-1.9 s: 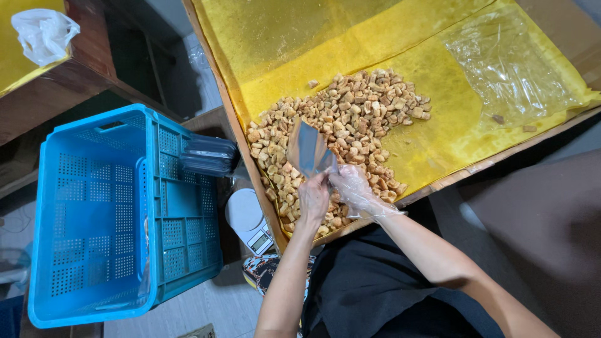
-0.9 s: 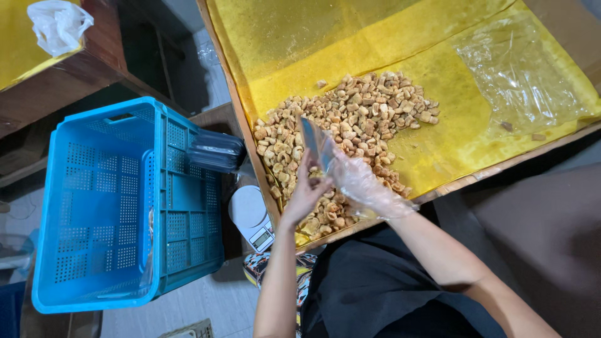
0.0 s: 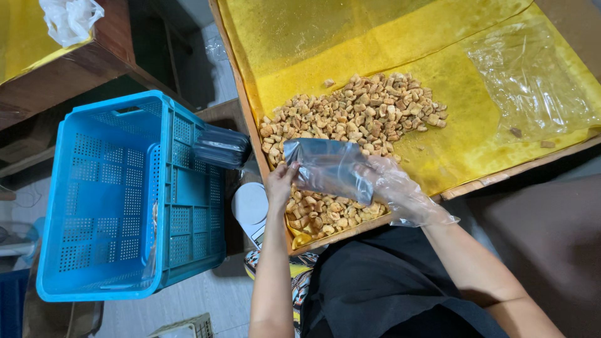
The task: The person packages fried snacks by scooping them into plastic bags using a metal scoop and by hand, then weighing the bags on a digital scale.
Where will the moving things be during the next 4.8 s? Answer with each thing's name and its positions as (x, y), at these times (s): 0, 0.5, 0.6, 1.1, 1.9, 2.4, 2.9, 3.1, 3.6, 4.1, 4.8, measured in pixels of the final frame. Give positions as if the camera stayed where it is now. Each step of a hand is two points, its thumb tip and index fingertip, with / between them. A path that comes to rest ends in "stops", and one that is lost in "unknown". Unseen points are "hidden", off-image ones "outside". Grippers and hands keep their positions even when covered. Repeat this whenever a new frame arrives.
clear and silver plastic pouch: (329, 169) (332, 164) (337, 162) (325, 161) (286, 170) (284, 171) (288, 165) (309, 156) (328, 140) (330, 141) (329, 149)
left hand: (296, 167)/(297, 171) (289, 165)/(291, 167) (291, 163)/(293, 169) (294, 163)/(292, 153) (272, 184)/(273, 154) (271, 184)/(271, 154) (285, 173)/(275, 148) (308, 165)/(295, 140) (334, 149)/(317, 123) (331, 153)/(318, 123) (317, 156)/(308, 124)
right hand: (363, 173)/(374, 161) (363, 169)/(354, 152) (371, 159)/(373, 156) (331, 162)/(325, 152) (337, 176)/(354, 138) (351, 197)/(344, 166) (361, 145)/(357, 135) (382, 111)/(358, 109) (365, 85)/(342, 91) (354, 81)/(343, 86) (349, 93)/(337, 83)

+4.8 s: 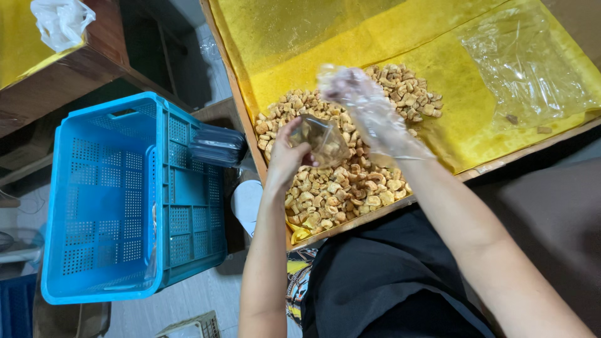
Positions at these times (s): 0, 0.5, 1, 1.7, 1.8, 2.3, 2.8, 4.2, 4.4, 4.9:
clear and silver plastic pouch: (321, 142) (288, 148) (285, 157) (304, 142) (310, 138) (310, 139) (309, 150) (318, 145) stops
left hand: (309, 150)/(299, 117) (275, 159)/(262, 131) (270, 168)/(258, 139) (295, 156)/(288, 122) (303, 148)/(295, 119) (301, 148)/(297, 116) (289, 158)/(286, 127) (303, 146)/(297, 121) (302, 147)/(301, 124) (302, 146)/(306, 117)
right hand: (336, 84)/(326, 75) (350, 195)/(350, 160) (354, 186)/(358, 168) (321, 107)/(322, 86) (298, 109)/(305, 82) (298, 92)/(292, 92) (403, 122)/(415, 124) (286, 135)/(285, 112) (281, 122)/(279, 108) (322, 157)/(314, 143)

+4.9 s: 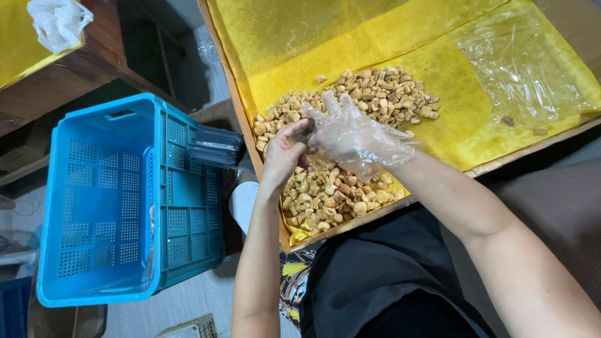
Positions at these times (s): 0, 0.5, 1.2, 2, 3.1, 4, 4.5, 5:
clear and silver plastic pouch: (315, 148) (305, 151) (306, 158) (312, 156) (276, 167) (238, 200) stops
left hand: (302, 149)/(306, 121) (291, 157)/(290, 128) (289, 165)/(288, 137) (297, 164)/(298, 133) (255, 178)/(254, 151) (218, 210)/(210, 195) (208, 235)/(192, 228) (237, 214)/(220, 196)
right hand: (322, 161)/(314, 146) (355, 125)/(332, 130) (384, 180)/(367, 169) (356, 153)/(353, 142) (327, 140)/(316, 136) (340, 170)/(333, 167) (328, 172)/(322, 170) (339, 175)/(336, 173)

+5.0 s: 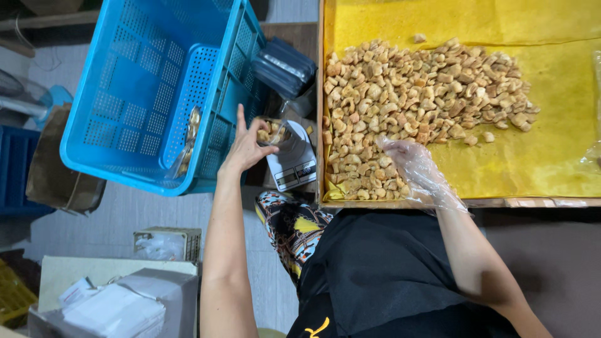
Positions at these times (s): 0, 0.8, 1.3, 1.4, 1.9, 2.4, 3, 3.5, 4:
clear and silver plastic pouch: (280, 136) (308, 78) (342, 86) (344, 90) (346, 102) (341, 131) (357, 214) (352, 216) (352, 219)
left hand: (274, 152)/(264, 128) (270, 42)/(258, 49) (323, 48)/(321, 53) (335, 63)/(304, 87) (357, 105)/(340, 76) (319, 99)/(304, 102) (341, 166)/(333, 158) (343, 164)/(342, 156) (351, 166)/(343, 160)
right hand: (393, 155)/(389, 152) (365, 106)/(347, 99) (396, 120)/(372, 111) (396, 118)/(370, 108) (379, 127)/(360, 116) (374, 162)/(371, 171) (356, 168)/(346, 157) (363, 162)/(355, 154) (361, 165)/(353, 160)

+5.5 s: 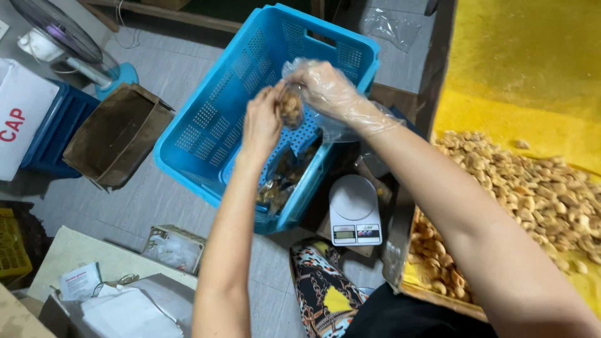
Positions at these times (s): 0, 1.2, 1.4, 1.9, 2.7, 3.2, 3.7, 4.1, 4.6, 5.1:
clear and silver plastic pouch: (292, 101) (348, 104) hidden hidden hidden hidden hidden hidden hidden hidden
clear and silver plastic pouch: hidden hidden hidden hidden (369, 143) (457, 192) (492, 204) (488, 213) (486, 222) (495, 220)
left hand: (275, 102)/(282, 81) (406, 162)/(413, 136) (475, 227)/(492, 217) (504, 251)/(510, 245) (360, 151)/(360, 154) (471, 232)/(465, 229) (486, 244)/(475, 243) (488, 251)/(500, 247) (484, 253)/(508, 246) (462, 248)/(484, 215)
right hand: (290, 90)/(285, 79) (383, 153)/(378, 137) (406, 197)/(407, 172) (442, 201)/(447, 184) (476, 243)/(478, 223) (496, 239)/(487, 221) (499, 251)/(484, 249) (489, 246)/(483, 242) (511, 256)/(508, 246) (524, 268)/(522, 254)

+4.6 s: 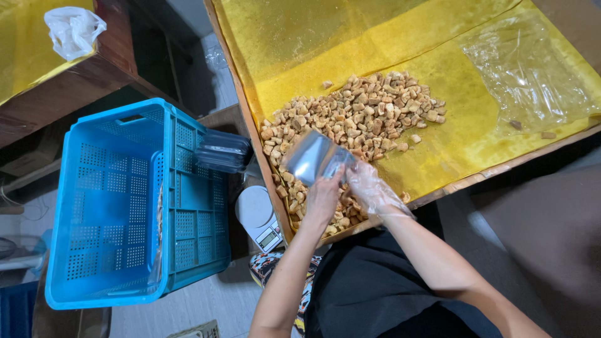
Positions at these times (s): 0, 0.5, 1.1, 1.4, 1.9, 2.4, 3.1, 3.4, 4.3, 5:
clear and silver plastic pouch: (317, 159) (310, 156) (340, 163) (347, 161) (330, 164) (326, 162) (343, 157) (315, 141) (285, 159) (301, 161)
left hand: (334, 181)/(344, 163) (316, 189)/(309, 157) (272, 174)/(273, 166) (280, 169)/(281, 163) (288, 166)/(286, 166) (284, 166)/(280, 156) (298, 161)/(290, 154) (314, 165)/(322, 159) (269, 176)/(269, 144) (298, 169)/(292, 140)
right hand: (347, 169)/(343, 163) (340, 177)/(338, 167) (361, 156)/(358, 150) (377, 151)/(374, 150) (363, 158)/(360, 151) (363, 165)/(359, 165) (359, 162)/(350, 143) (316, 154)/(308, 156) (341, 157)/(318, 139) (351, 162)/(348, 152)

